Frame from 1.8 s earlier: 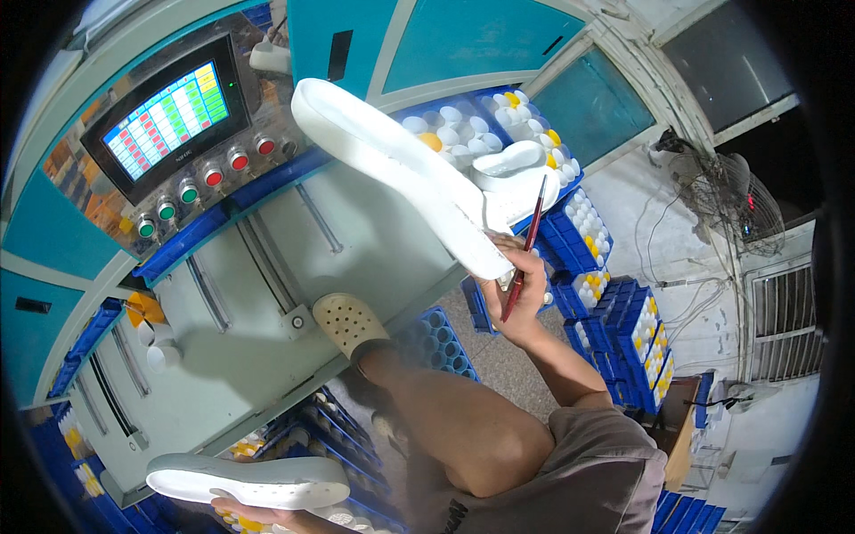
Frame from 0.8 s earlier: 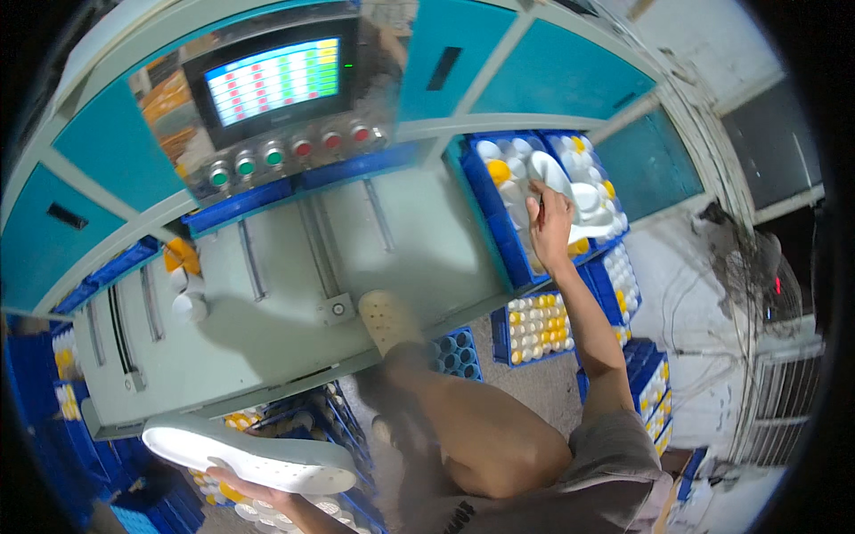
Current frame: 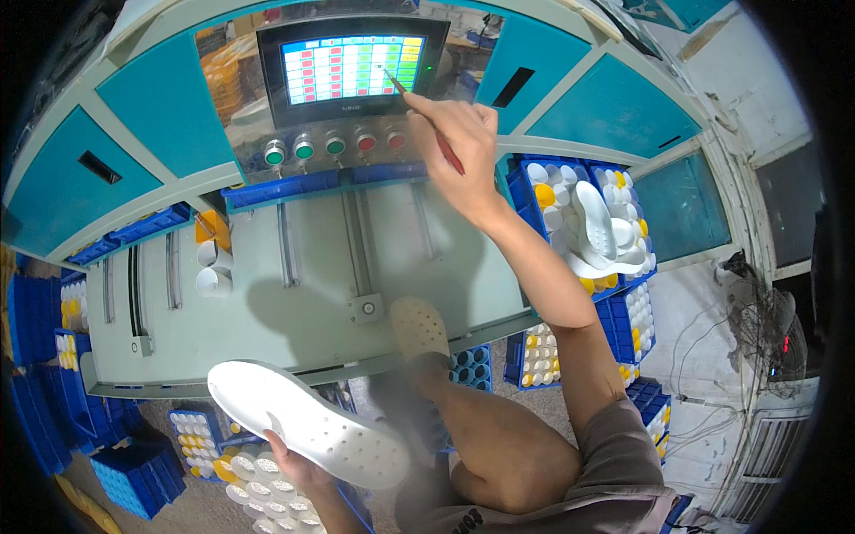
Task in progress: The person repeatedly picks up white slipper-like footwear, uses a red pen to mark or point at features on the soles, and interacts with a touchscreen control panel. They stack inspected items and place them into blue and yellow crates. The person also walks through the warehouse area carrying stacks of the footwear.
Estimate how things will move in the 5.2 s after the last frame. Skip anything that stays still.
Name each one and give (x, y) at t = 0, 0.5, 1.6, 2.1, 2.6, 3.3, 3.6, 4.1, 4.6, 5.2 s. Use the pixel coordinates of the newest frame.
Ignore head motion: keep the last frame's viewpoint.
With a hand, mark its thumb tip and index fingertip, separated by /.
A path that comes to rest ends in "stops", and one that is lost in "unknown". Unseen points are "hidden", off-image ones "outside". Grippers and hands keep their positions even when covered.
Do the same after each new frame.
white shoe sole: (307, 422) (324, 421) (292, 385) (283, 367) (288, 371) (293, 337) (294, 339) (302, 311) (284, 358) (256, 371)
red pen: (425, 123) (410, 104) (342, 303) (375, 347) (342, 330) (399, 342) (402, 344) (406, 335) (380, 372) (349, 352)
left hand: (263, 433)/(281, 400) (298, 425)/(310, 404) (276, 397)/(275, 378) (275, 393)/(264, 371) (273, 402)/(270, 381) (336, 399)/(326, 379) (341, 401)/(326, 379) (378, 401)/(345, 376) (322, 390)/(312, 362) (249, 424)/(272, 378)
right hand: (414, 121)/(411, 103) (407, 101)/(398, 83) (343, 335)/(333, 311) (365, 367)/(347, 345) (361, 368)/(345, 348) (371, 345)/(359, 328) (374, 348)/(362, 329) (377, 337)/(371, 313) (364, 401)/(345, 370) (358, 395)/(339, 368)

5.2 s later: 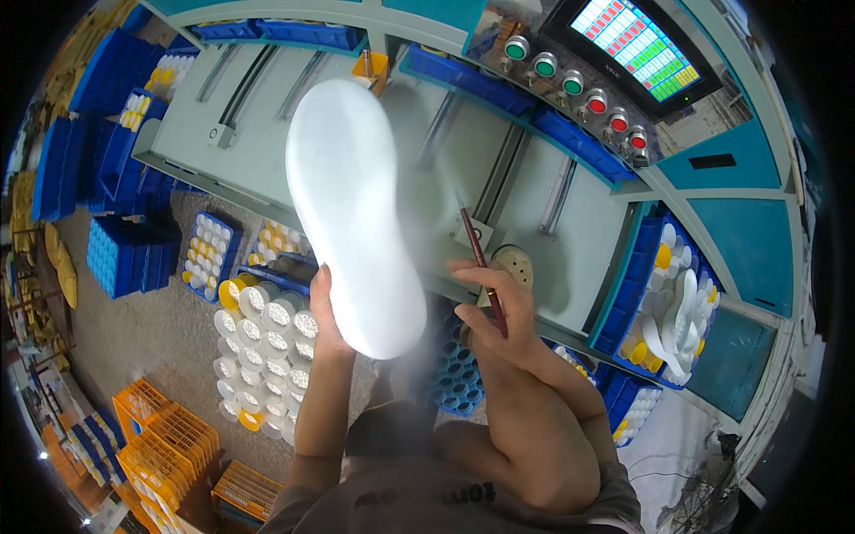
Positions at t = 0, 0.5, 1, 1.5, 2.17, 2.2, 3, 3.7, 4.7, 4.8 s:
white shoe sole: (354, 220) (355, 222) (359, 227) (356, 213) (356, 212) (357, 212) (386, 224) (374, 242) (368, 243) (367, 244)
red pen: (481, 264) (457, 254) (469, 255) (481, 255) (486, 264) (486, 264) (492, 275) (591, 239) (662, 137) (663, 136)
left hand: (312, 267)/(360, 236) (354, 256)/(374, 233) (344, 249)/(362, 219) (324, 256)/(331, 226) (350, 243)/(378, 213) (355, 243)/(379, 212) (348, 230)/(377, 224) (343, 237)/(375, 225) (335, 247)/(367, 231) (335, 248)/(367, 232)
right hand: (456, 309)/(462, 271) (421, 324)/(435, 246) (445, 312)/(435, 261) (461, 276)/(462, 237) (452, 278)/(430, 265) (450, 279)/(430, 267) (453, 283)/(445, 256) (564, 216)/(579, 173) (652, 142)/(667, 125) (653, 139)/(670, 121)

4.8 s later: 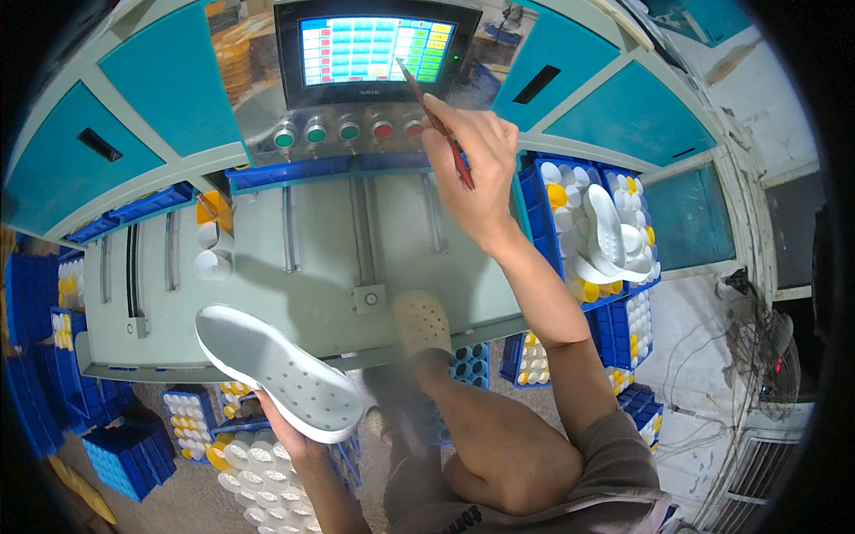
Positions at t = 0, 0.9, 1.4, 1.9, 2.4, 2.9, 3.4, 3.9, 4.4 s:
white shoe sole: (278, 372) (280, 378) (282, 377) (294, 374) (342, 362) (340, 370) (346, 368) (349, 358) (350, 359)
red pen: (436, 124) (403, 109) (413, 140) (349, 258) (351, 274) (348, 306) (359, 301) (369, 290) (369, 292)
left hand: (255, 390)/(273, 361) (256, 399)/(276, 368) (266, 408)/(279, 373) (317, 414)/(299, 377) (376, 427)/(339, 377) (377, 418)/(348, 389) (378, 418)/(344, 383) (368, 411)/(342, 379) (379, 414)/(345, 378)
right hand: (429, 134)/(432, 105) (399, 113)/(397, 90) (411, 143)/(406, 121) (343, 295)/(335, 256) (367, 346)/(340, 269) (340, 392)/(328, 301) (340, 367)/(337, 298) (340, 359)/(350, 279) (342, 360)/(352, 279)

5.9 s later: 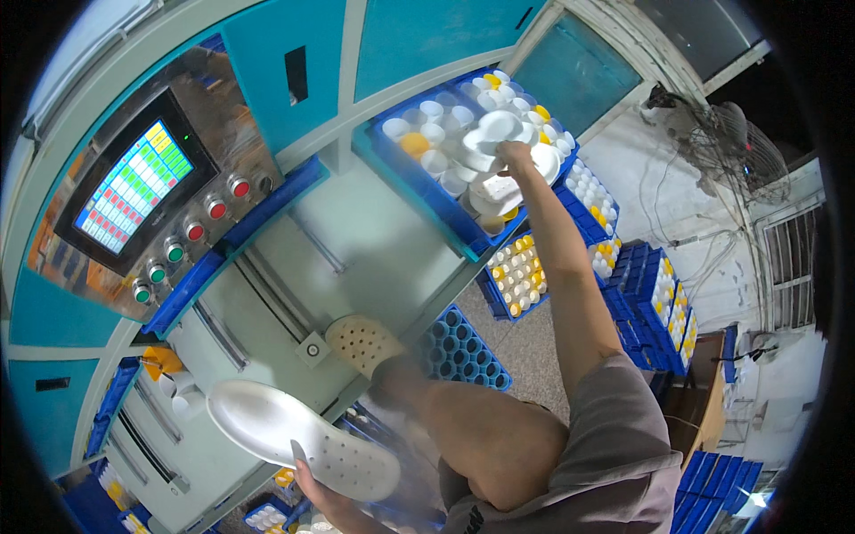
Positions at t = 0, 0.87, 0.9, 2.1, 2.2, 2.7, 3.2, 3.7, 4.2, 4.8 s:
white shoe sole: (494, 138) (537, 157) (536, 158) (195, 334) (186, 396) (263, 472) (231, 490) hidden hidden hidden
white shoe sole: (302, 441) (306, 449) (306, 449) (254, 436) (253, 466) (328, 513) (278, 506) outside outside outside
pair of white shoe soles: (508, 184) (512, 182) (510, 184) (231, 380) (227, 423) (250, 456) (273, 487) outside outside outside
red pen: hidden hidden hidden hidden (288, 369) (285, 407) (284, 449) outside outside hidden
left hand: (295, 464)/(300, 439) (298, 467)/(309, 442) (299, 467)/(310, 442) (268, 454)/(257, 415) (266, 482)/(246, 428) (273, 472)/(260, 420) (269, 499)/(245, 444) outside outside outside
right hand: (493, 148)/(497, 152) (515, 177)/(514, 180) (513, 178)/(512, 182) (337, 405)/(334, 363) (324, 438)/(313, 400) (206, 283)/(188, 274) (299, 478)/(237, 457) outside outside unknown

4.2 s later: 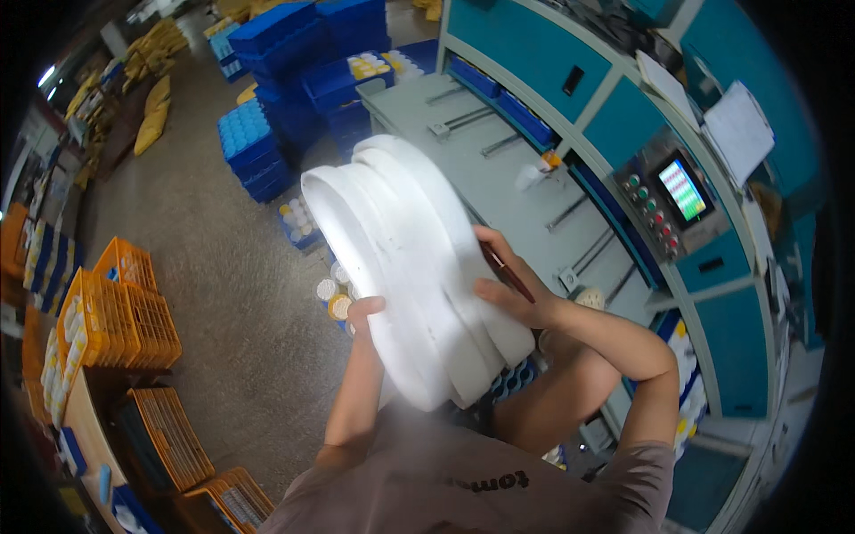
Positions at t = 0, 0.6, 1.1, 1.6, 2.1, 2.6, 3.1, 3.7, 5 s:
white shoe sole: (452, 247) (323, 242) (439, 247) (536, 234) (550, 237) (577, 249) (594, 250) (558, 263) (552, 280)
white shoe sole: (370, 287) (286, 346) (379, 341) (468, 297) (487, 304) (516, 309) (539, 317) (520, 268) (522, 278)
pair of white shoe soles: (414, 267) (305, 282) (410, 265) (520, 227) (534, 236) (563, 247) (578, 256) (545, 263) (541, 277)
red pen: (505, 270) (379, 346) (462, 319) (556, 277) (562, 282) (588, 296) (604, 306) (695, 256) (682, 227)
left hand: (375, 297)/(399, 249) (332, 377)/(342, 322) (387, 370)/(399, 321) (459, 283)/(457, 270) (487, 293)/(483, 276) (508, 302)/(501, 285) (529, 318)/(521, 297) (534, 284)/(523, 287) (528, 282)/(522, 296)
right hand: (467, 291)/(463, 233) (329, 407)/(365, 264) (415, 348)/(477, 260) (505, 303)/(573, 252) (514, 308)/(584, 257) (546, 310)/(614, 275) (563, 321)/(628, 281) (693, 246)/(697, 240) (682, 222)/(685, 218)

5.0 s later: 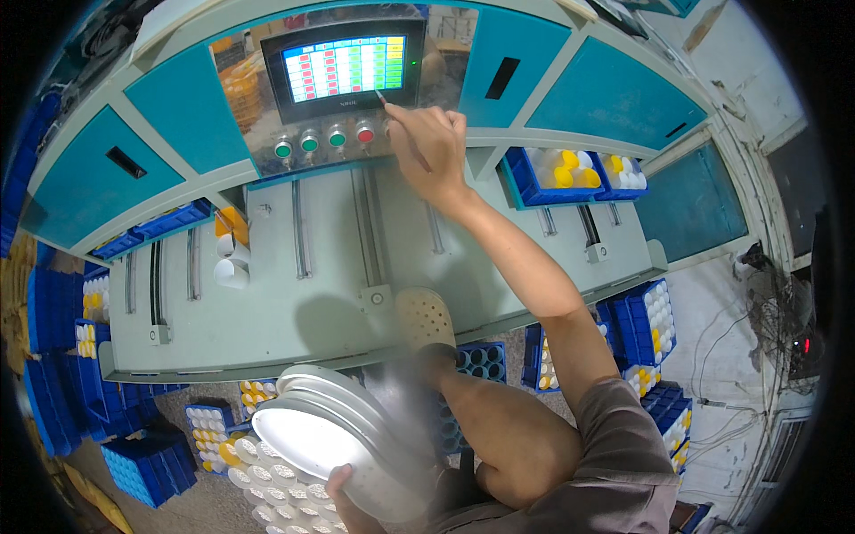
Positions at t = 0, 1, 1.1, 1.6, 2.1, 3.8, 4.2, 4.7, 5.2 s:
white shoe sole: (358, 398) (359, 390) (359, 391) (358, 390) (358, 391) outside outside outside outside
white shoe sole: (337, 458) (338, 452) (338, 452) (338, 451) (338, 450) outside outside outside outside
pair of white shoe soles: (347, 418) (350, 410) (350, 411) (349, 410) (349, 410) outside outside outside outside
red pen: (405, 132) (419, 129) (420, 129) (405, 128) (412, 116) hidden hidden hidden hidden
left hand: (343, 471)/(360, 451) (340, 464)/(354, 450) (339, 465)/(351, 448) (344, 461)/(358, 441) (338, 461)/(351, 443) outside outside outside unknown
right hand: (396, 127)/(392, 113) (410, 124)/(408, 108) (411, 123)/(409, 108) (396, 122)/(392, 106) (401, 112)/(398, 95) outside outside outside unknown

